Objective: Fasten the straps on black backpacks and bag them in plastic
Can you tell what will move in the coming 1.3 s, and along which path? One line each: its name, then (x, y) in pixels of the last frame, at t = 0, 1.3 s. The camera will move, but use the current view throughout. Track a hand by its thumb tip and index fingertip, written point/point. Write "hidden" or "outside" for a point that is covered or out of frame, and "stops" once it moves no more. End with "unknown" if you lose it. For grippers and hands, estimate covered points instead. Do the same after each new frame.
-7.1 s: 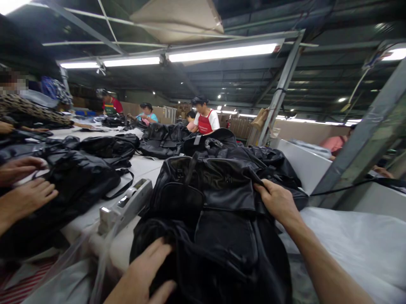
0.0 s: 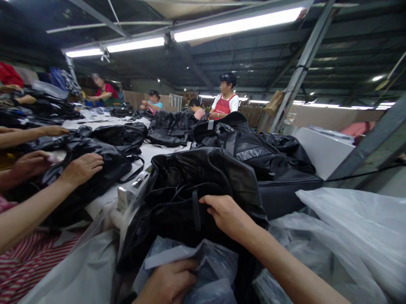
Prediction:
left hand: (189, 286)/(200, 284) (176, 282)/(187, 270)
right hand: (210, 213)/(198, 206) (215, 254)/(197, 228)

